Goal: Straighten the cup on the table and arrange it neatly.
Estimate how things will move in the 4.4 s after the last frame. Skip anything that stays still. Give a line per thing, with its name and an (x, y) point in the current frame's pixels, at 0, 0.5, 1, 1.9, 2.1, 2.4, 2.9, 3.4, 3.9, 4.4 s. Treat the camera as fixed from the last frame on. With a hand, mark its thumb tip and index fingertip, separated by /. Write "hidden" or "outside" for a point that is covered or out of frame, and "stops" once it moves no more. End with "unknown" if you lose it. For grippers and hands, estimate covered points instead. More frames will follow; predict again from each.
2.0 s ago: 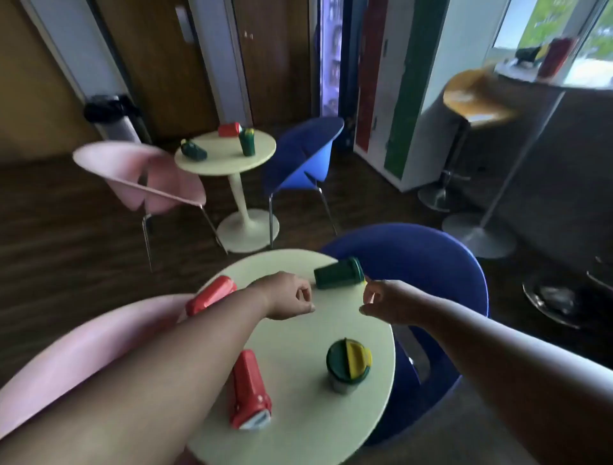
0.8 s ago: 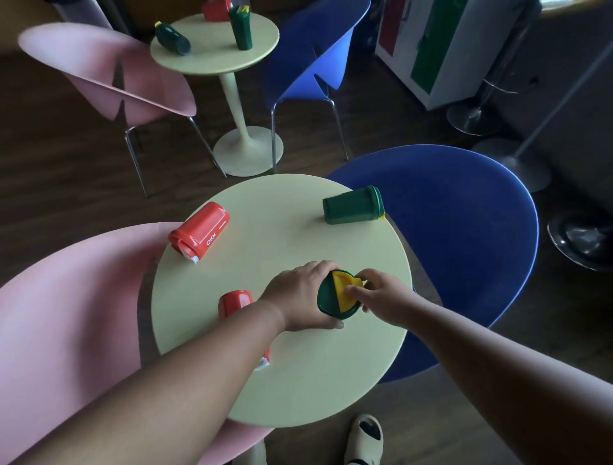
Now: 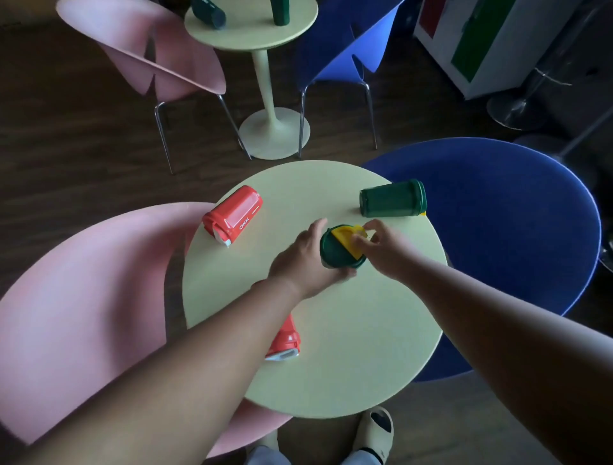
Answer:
red cup with white lid flap: (284, 338) (284, 338) (255, 322) (264, 266) (264, 265) (278, 259) (299, 260) (302, 270) stops
left hand: (353, 270)/(324, 220) (270, 362)/(256, 311) (265, 347)/(261, 307) (269, 280)/(256, 243) (273, 295)/(266, 233) (282, 285)/(281, 239) (311, 282)/(292, 236) (273, 236)/(261, 229) (225, 232)/(203, 208) (246, 222)/(226, 201)
right hand: (354, 234)/(363, 230) (300, 347)/(303, 316) (286, 340)/(293, 313) (282, 268)/(285, 253) (279, 267)/(280, 245) (286, 263)/(284, 236) (304, 251)/(293, 235) (286, 225)/(284, 218) (232, 204)/(226, 192) (242, 200)/(238, 194)

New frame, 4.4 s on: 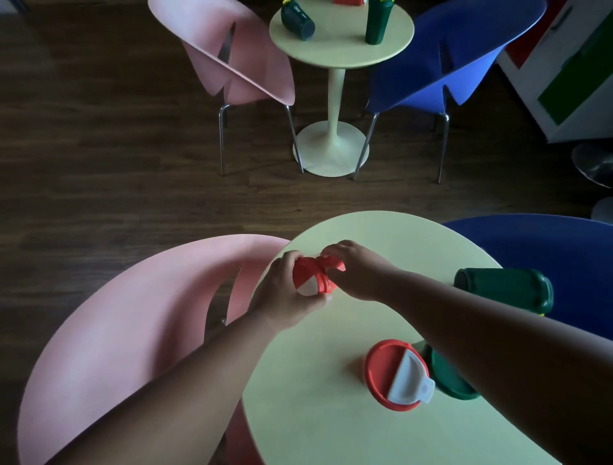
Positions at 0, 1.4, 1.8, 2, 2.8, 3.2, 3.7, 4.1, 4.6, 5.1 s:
red cup with white lid flap: (314, 275) (407, 309) (420, 312) (420, 312) (420, 312) (420, 312) (420, 312) (400, 308) stops
green cup with yellow lid flap: (505, 290) (505, 290) (516, 290) (512, 292) (462, 288) (439, 293) (436, 298) (429, 295) (417, 291) (419, 292)
left hand: (330, 298)/(306, 261) (428, 310)/(382, 266) (546, 308)/(529, 269) (548, 319)/(542, 266) (489, 319)/(487, 259) (447, 322)/(458, 264) (413, 303)/(408, 257) (401, 325)/(380, 271) (412, 319)/(385, 275) (413, 320)/(382, 273)
right hand: (328, 268)/(320, 255) (433, 285)/(423, 281) (592, 304)/(577, 298) (559, 302)/(549, 304) (501, 288)/(496, 276) (469, 291)/(473, 286) (453, 304)/(462, 272) (427, 323)/(434, 268) (409, 312)/(425, 264) (411, 314)/(432, 269)

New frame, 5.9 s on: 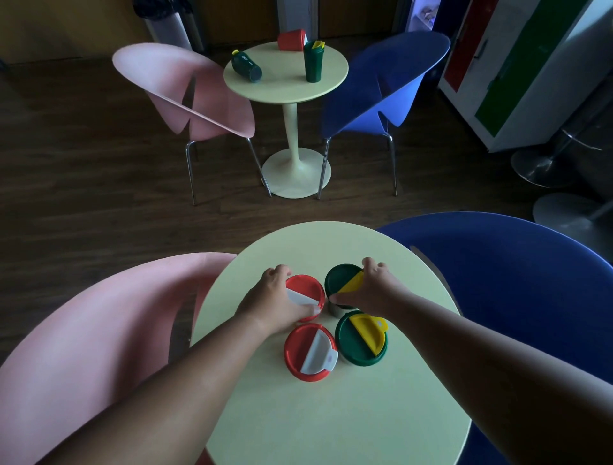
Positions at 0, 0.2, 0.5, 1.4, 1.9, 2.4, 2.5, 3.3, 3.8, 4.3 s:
left hand: (317, 310)/(290, 270) (317, 310)/(292, 272) (312, 310)/(295, 266) (303, 299)/(295, 271) (301, 297)/(297, 267) (310, 333)/(293, 307) (321, 359)/(302, 328) (315, 375)/(323, 322) (310, 370)/(340, 320) (314, 366)/(343, 312)
right hand: (331, 298)/(362, 267) (331, 302)/(357, 270) (337, 299)/(351, 258) (349, 287)/(350, 262) (348, 285)/(347, 260) (361, 306)/(366, 283) (364, 328)/(366, 303) (373, 362)/(360, 308) (366, 364)/(362, 305) (366, 366)/(363, 305)

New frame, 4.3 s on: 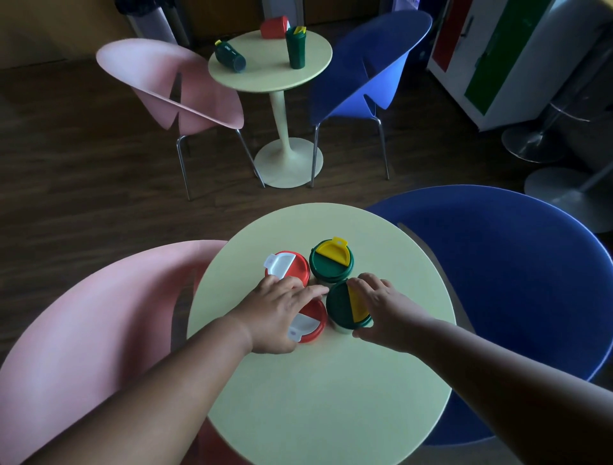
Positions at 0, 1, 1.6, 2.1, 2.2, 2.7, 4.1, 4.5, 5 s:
left hand: (301, 332)/(326, 281) (316, 338)/(288, 294) (318, 338)/(288, 299) (290, 290)/(267, 272) (282, 276)/(262, 258) (285, 279)/(274, 248) (319, 337)/(299, 294) stops
right hand: (351, 330)/(346, 275) (347, 334)/(349, 273) (338, 332)/(354, 277) (337, 330)/(362, 286) (336, 329)/(361, 288) (339, 327)/(360, 285) (334, 261)/(340, 233) (335, 261)/(341, 235) (335, 262)/(347, 238)

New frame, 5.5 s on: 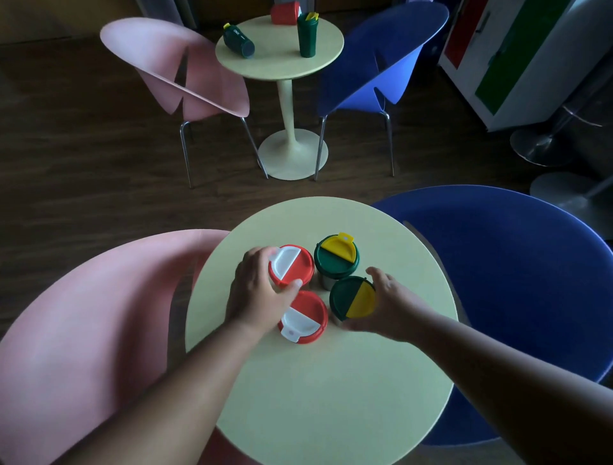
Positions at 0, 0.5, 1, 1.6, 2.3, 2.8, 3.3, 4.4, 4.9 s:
left hand: (299, 279)/(276, 249) (302, 281)/(286, 244) (303, 280)/(286, 242) (287, 274)/(284, 242) (314, 348)/(305, 297) (311, 323)/(295, 282) (288, 265)/(286, 239) (296, 262)/(292, 239) (327, 272)/(350, 235)
right hand: (340, 327)/(367, 269) (342, 332)/(358, 281) (340, 332)/(358, 275) (341, 332)/(359, 280) (347, 258)/(359, 230) (343, 256)/(350, 229) (353, 289)/(365, 275) (357, 291)/(364, 275) (357, 290)/(369, 277)

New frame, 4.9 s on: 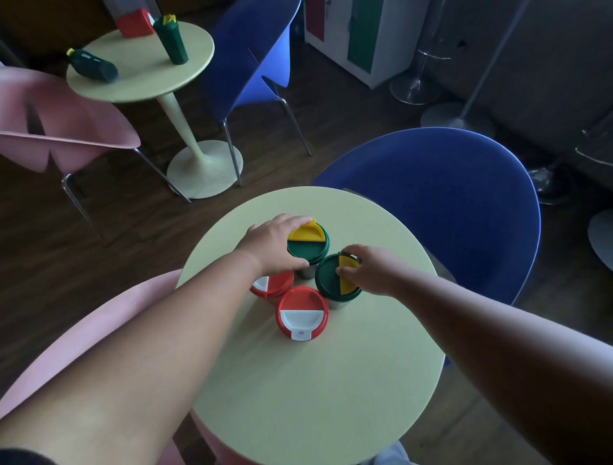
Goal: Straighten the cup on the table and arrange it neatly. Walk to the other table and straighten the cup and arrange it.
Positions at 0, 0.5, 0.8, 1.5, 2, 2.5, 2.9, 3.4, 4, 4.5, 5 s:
left hand: (305, 261)/(310, 217) (289, 251)/(284, 233) (218, 295)/(215, 299) outside outside outside outside outside outside outside (76, 30)/(82, 35)
right hand: (339, 265)/(342, 249) (342, 248)/(346, 235) (290, 264)/(285, 250) outside outside outside outside outside outside (15, 44)/(24, 49) (103, 31)/(114, 33)

